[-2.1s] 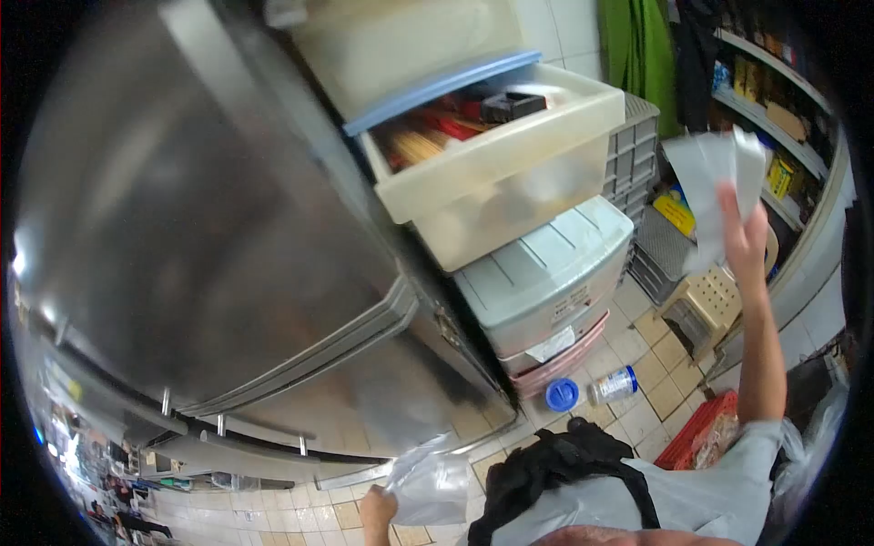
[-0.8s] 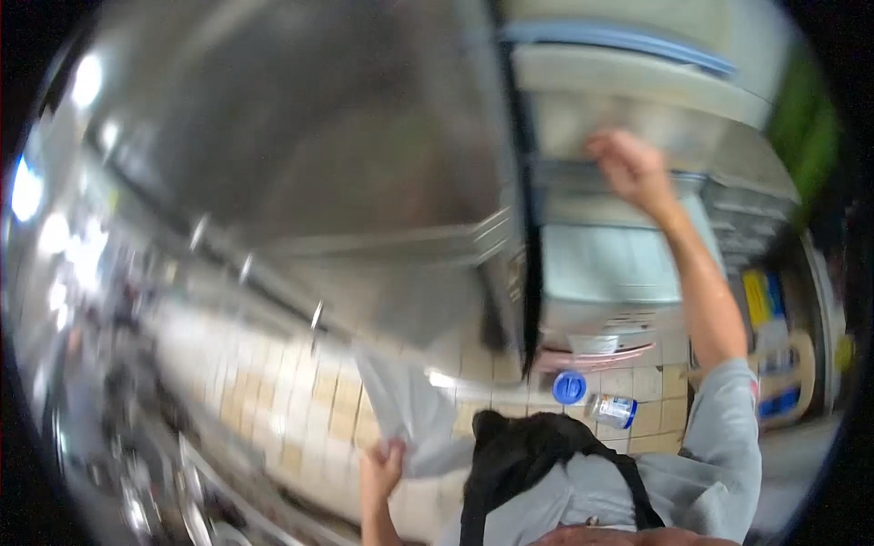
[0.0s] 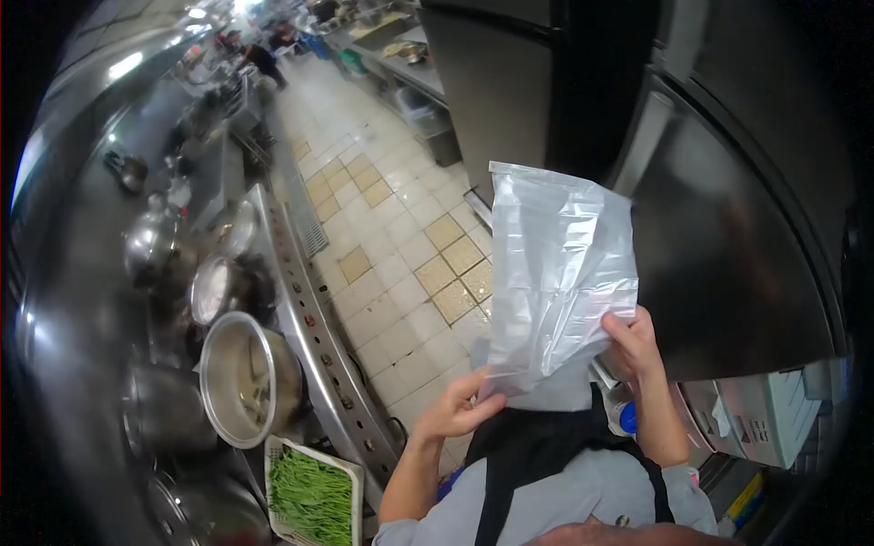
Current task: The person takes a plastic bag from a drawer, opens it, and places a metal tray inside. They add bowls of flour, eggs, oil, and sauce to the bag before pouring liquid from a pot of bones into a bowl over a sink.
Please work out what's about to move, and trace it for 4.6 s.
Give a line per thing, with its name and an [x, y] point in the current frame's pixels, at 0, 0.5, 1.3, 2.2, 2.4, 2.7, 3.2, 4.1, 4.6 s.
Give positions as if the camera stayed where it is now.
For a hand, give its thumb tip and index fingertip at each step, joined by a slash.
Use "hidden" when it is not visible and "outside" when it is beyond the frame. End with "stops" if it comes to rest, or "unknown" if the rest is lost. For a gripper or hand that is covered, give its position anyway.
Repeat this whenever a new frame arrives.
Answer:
large clear plastic bag: [560, 280] [439, 204] [333, 100] [287, 83] [293, 84] [299, 74] [294, 63] [318, 53] [325, 58]
left hand: [498, 404]/[513, 372] [387, 243]/[397, 231] [352, 90]/[351, 94] [294, 90]/[298, 90] [287, 92]/[290, 90] [262, 99]/[266, 100] [292, 49]/[291, 44] [280, 82]/[284, 74] [306, 48]/[309, 46]
right hand: [616, 321]/[597, 301] [488, 242]/[486, 240] [356, 110]/[352, 101] [295, 70]/[294, 71] [315, 63]/[313, 62] [342, 44]/[340, 43] [306, 40]/[305, 38] [318, 54]/[317, 54] [354, 64]/[356, 63]

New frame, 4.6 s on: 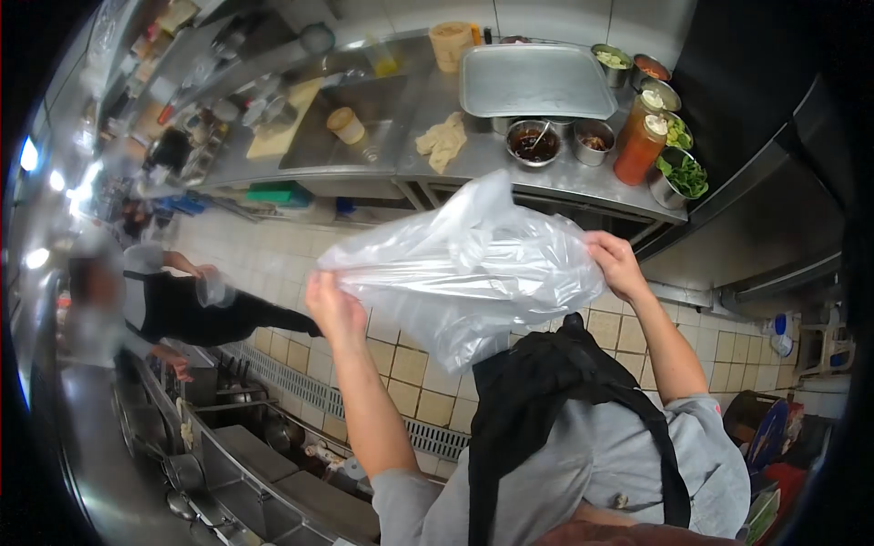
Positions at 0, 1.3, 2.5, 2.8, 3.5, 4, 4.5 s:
large clear plastic bag: [467, 270] [377, 162] [283, 173] [272, 178] [251, 195] [280, 210] [252, 229]
left hand: [333, 264]/[332, 249] [300, 204]/[301, 206] [241, 233]/[240, 224] [219, 231]/[215, 220] [204, 218]/[206, 218] [247, 272]/[252, 271] [320, 352]/[317, 351]
right hand: [591, 252]/[580, 243] [447, 106]/[440, 111] [349, 127]/[348, 124] [355, 111]/[356, 112] [280, 153]/[281, 153] [285, 137]/[285, 138] [316, 218]/[314, 217]

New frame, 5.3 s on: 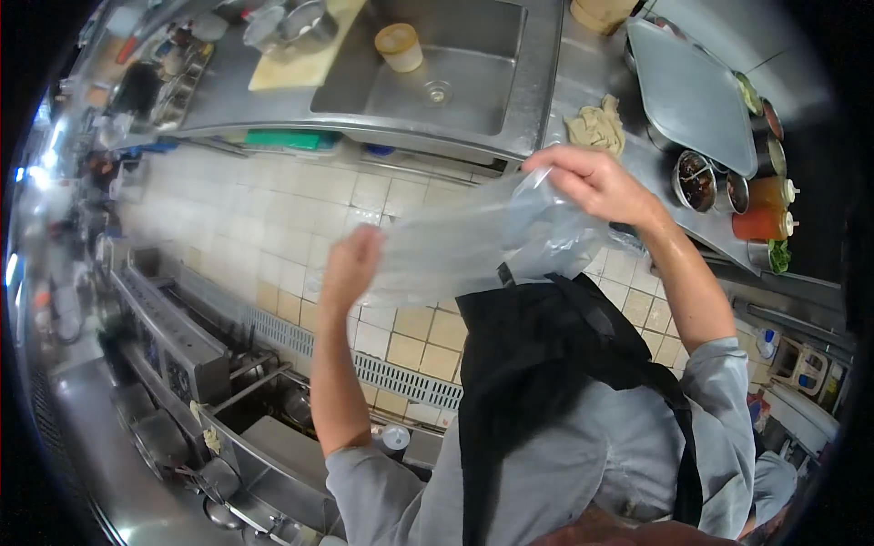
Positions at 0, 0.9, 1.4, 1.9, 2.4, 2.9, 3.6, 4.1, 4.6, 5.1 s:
large clear plastic bag: [485, 239] [448, 295] [459, 280] [453, 272] [409, 220] [389, 184] [272, 191] [272, 201] [295, 180] [177, 336]
rectangular metal tray: [691, 96] [691, 96] [695, 101] [706, 107] [633, 58] [511, 233] [426, 208] [331, 188] [296, 134] [258, 226]
left hand: [377, 241]/[373, 227] [315, 309]/[322, 326] [372, 338]/[371, 346] [357, 282]/[359, 296] [306, 169]/[314, 177] [295, 160]/[304, 158] [209, 258]/[206, 241] [368, 279]/[309, 236] [392, 370]/[392, 367] [91, 342]/[103, 332]
right hand: [556, 175]/[534, 166] [672, 132]/[657, 134] [670, 134]/[670, 131] [696, 181]/[700, 173] [729, 194]/[727, 178] [627, 209]/[620, 202] [527, 155]/[516, 154] [466, 171]/[454, 120] [434, 148]/[439, 89] [329, 227]/[324, 198]

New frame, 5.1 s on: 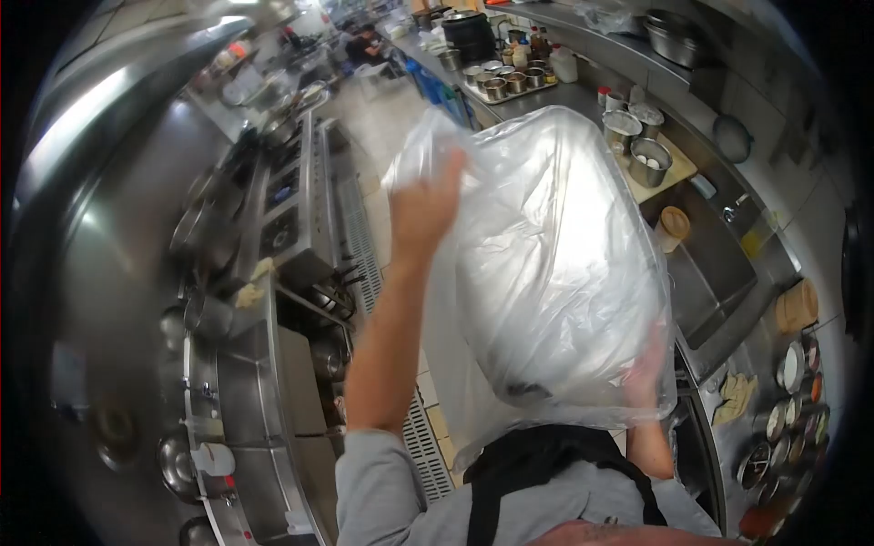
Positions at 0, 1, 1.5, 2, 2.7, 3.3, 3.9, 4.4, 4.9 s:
large clear plastic bag: [539, 273] [564, 280] [568, 219] [540, 265] [534, 255] [525, 249] [555, 150] [494, 144] [470, 85]
rectangular metal tray: [557, 259] [538, 293] [543, 218] [501, 249] [518, 214] [505, 218] [533, 167] [475, 152] [472, 100]
left hand: [457, 159]/[432, 162] [539, 204]/[556, 179] [644, 209]/[652, 140] [657, 424]/[666, 415] [473, 392]/[471, 383] [569, 343]/[584, 311] [525, 111]/[519, 74] [412, 61]/[422, 80] [433, 30]/[430, 26]
right hand: [658, 330]/[653, 308] [664, 326]/[674, 304] [630, 302]/[619, 293] [594, 291]/[578, 282] [570, 297]/[580, 277] [589, 300]/[580, 290] [626, 212]/[628, 199] [549, 203]/[553, 181] [508, 139]/[516, 135]

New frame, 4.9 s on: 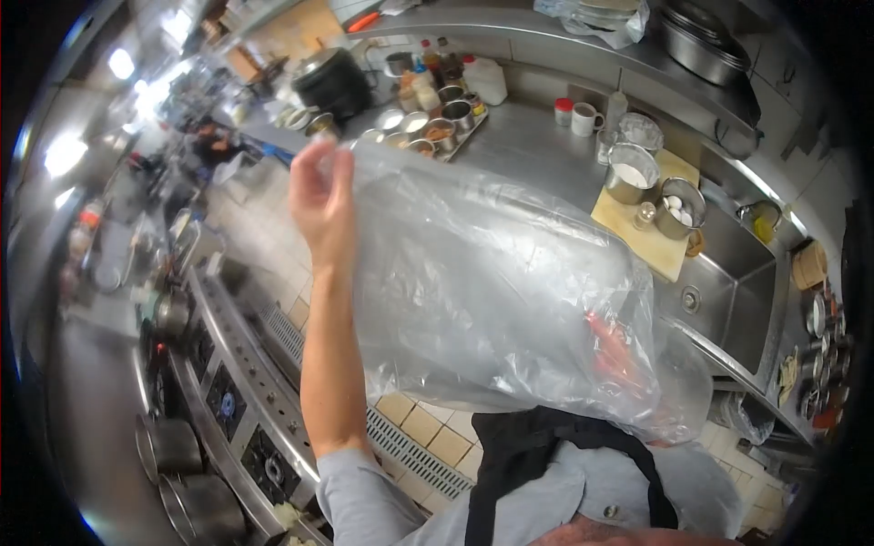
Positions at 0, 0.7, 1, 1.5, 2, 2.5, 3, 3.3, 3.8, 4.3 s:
large clear plastic bag: [519, 293] [564, 201] [545, 188] [534, 192] [540, 185] [537, 185] [536, 184] [533, 183] [501, 149] [508, 141]
rectangular metal tray: [494, 284] [531, 202] [534, 200] [518, 200] [521, 189] [516, 191] [516, 180] [519, 191] [513, 183] [513, 183]
left hand: [345, 156]/[331, 145] [462, 127]/[453, 133] [471, 134]/[466, 137] [474, 145]/[465, 148] [486, 189]/[489, 170] [486, 185]/[486, 170] [535, 210]/[539, 190] [444, 174]/[449, 168] [495, 191]/[503, 192] [491, 170]/[503, 169]
right hand: [602, 351]/[597, 323] [601, 258]/[601, 240] [584, 234]/[590, 221] [567, 214]/[578, 206] [569, 216]/[579, 211] [571, 214]/[581, 209] [557, 233]/[566, 227] [560, 237]/[567, 231] [543, 176]/[550, 184] [560, 147]/[552, 146]

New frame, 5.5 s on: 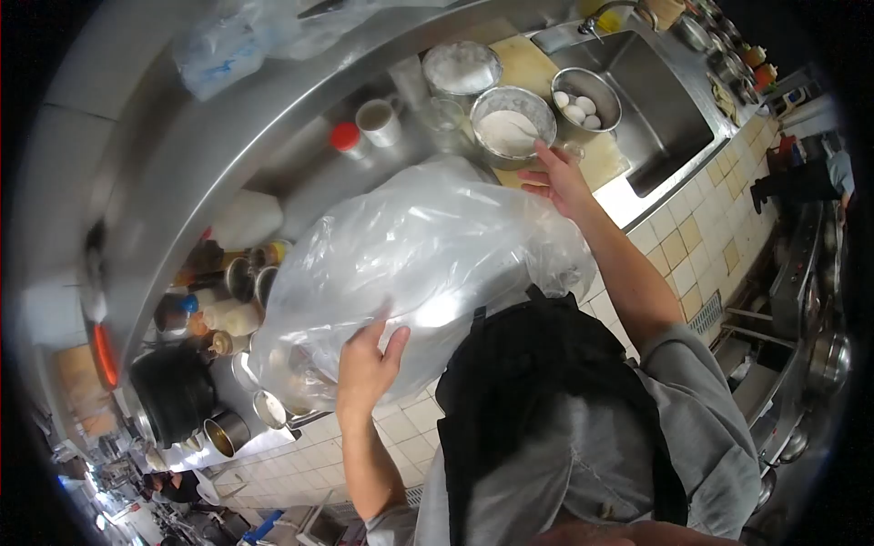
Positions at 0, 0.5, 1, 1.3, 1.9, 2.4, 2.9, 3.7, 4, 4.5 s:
large clear plastic bag: [417, 273] [417, 273] [374, 283] [380, 276] [393, 282] [438, 244] stops
metal bowl of flour with spoon: [512, 126] [520, 134] [575, 300] [437, 352] [325, 303] [375, 273] hidden hidden hidden hidden
powder-coated metal bowl of white starch: [462, 70] [462, 70] [462, 70] [462, 70] [462, 70] [462, 70] [462, 70] [498, 58] [495, 118] [445, 317]
metal bowl of eggs: [584, 102] [584, 102] [584, 102] [584, 102] [584, 102] [584, 102] [584, 102] [604, 99] [652, 129] [605, 256]
left hand: [406, 334]/[389, 321] [398, 339]/[382, 302] [398, 325]/[403, 313] [327, 293]/[324, 270] [318, 308]/[324, 273] [502, 308]/[506, 280] [472, 94]/[444, 77] [492, 72]/[471, 66] [487, 206]/[478, 180] [448, 376]/[434, 365]
right hand: [539, 144]/[536, 147] [551, 154]/[548, 140] [632, 283]/[612, 249] [514, 312]/[491, 290] [370, 295]/[364, 277] [591, 279]/[575, 272] [637, 135]/[635, 135] [632, 117]/[625, 106] [685, 149]/[679, 133] [644, 253]/[629, 227]

